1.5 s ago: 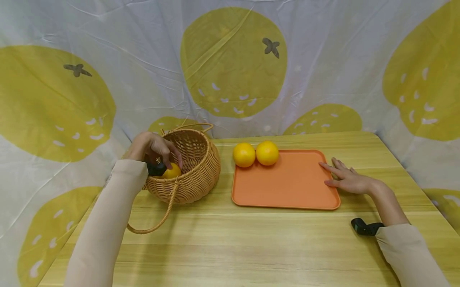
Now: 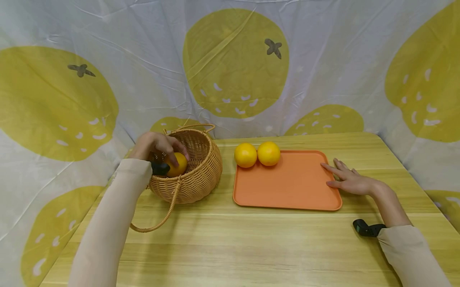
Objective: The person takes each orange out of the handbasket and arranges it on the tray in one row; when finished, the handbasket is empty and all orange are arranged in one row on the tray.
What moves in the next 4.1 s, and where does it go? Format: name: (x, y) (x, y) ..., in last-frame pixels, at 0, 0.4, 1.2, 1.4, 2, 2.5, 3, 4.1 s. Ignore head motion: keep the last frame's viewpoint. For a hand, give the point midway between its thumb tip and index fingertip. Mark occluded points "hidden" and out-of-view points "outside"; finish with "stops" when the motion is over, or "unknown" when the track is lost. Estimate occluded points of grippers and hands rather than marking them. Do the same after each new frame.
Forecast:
orange: (176, 164) (178, 160) (181, 137) (191, 125) (234, 124) (266, 138) (291, 150) (299, 158)
left hand: (177, 164) (181, 157) (181, 130) (188, 119) (235, 118) (267, 134) (295, 149) (303, 154)

